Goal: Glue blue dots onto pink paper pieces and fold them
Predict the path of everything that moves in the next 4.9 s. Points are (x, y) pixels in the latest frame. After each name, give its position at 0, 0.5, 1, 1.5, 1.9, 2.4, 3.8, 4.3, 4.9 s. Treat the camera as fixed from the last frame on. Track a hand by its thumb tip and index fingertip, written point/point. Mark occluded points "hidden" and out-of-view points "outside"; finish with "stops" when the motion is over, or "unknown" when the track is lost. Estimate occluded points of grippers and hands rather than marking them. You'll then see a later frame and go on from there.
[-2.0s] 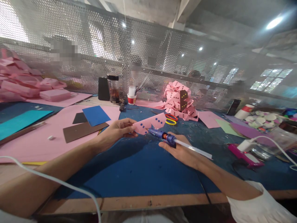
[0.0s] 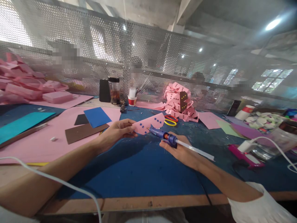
pink paper piece with blue dots: (148, 122) (148, 121) (148, 121) (148, 121) (148, 121) (146, 120) (142, 117) (144, 118) (145, 117)
blue hot glue gun: (167, 137) (164, 140) (163, 140) (164, 139) (164, 140) (165, 139) (159, 144) (162, 144) (161, 149)
left hand: (137, 127)/(138, 127) (136, 126)/(138, 125) (136, 126)/(138, 126) (136, 126)/(138, 126) (136, 127)/(138, 126) (136, 125)/(137, 125) stops
right hand: (162, 143)/(166, 143) (161, 147)/(166, 147) (160, 147)/(166, 147) (161, 146)/(166, 146) (161, 146)/(166, 147) (162, 145)/(165, 144) (163, 151)/(165, 142) (165, 151)/(169, 143) (154, 135)/(152, 132)

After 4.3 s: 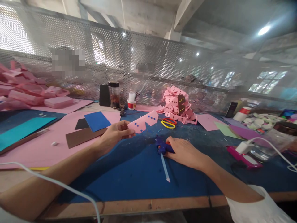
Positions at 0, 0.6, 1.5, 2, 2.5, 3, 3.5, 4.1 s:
pink paper piece with blue dots: (143, 121) (144, 121) (143, 123) (142, 123) (143, 125) (144, 126) (143, 125) (145, 127)
left hand: (136, 131)/(134, 128) (136, 132)/(135, 128) (139, 136)/(140, 132) (139, 137)/(138, 135) (140, 139)/(139, 135) (140, 139)/(138, 136) (140, 138)/(138, 135) (141, 141)/(139, 136)
right hand: (164, 153)/(168, 146) (152, 138)/(151, 135) (143, 134)/(145, 135) (144, 138)/(145, 137) (145, 139)/(144, 137) (146, 139)/(145, 139) (149, 136)/(147, 136) (147, 136)/(146, 136)

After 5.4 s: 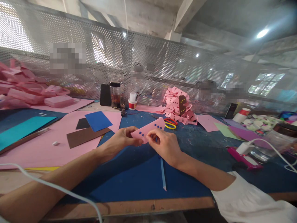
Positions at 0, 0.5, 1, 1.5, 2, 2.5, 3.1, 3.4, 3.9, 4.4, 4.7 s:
pink paper piece with blue dots: (148, 129) (148, 129) (143, 124) (143, 123) (142, 122) (145, 125) stops
blue hot glue gun: hidden hidden (162, 149) (164, 145) (172, 139) (162, 149) (161, 150) stops
left hand: (143, 144)/(143, 138) (143, 142)/(142, 137) (140, 136)/(138, 132) (139, 135)/(138, 130) (139, 135)/(138, 131) (142, 138)/(140, 134) (143, 139)/(141, 136) stops
right hand: (149, 137)/(149, 137) (152, 135)/(151, 134) (173, 151)/(172, 148) (175, 151)/(170, 140) (169, 147)/(169, 143) (163, 157)/(161, 150) (163, 159)/(160, 151) stops

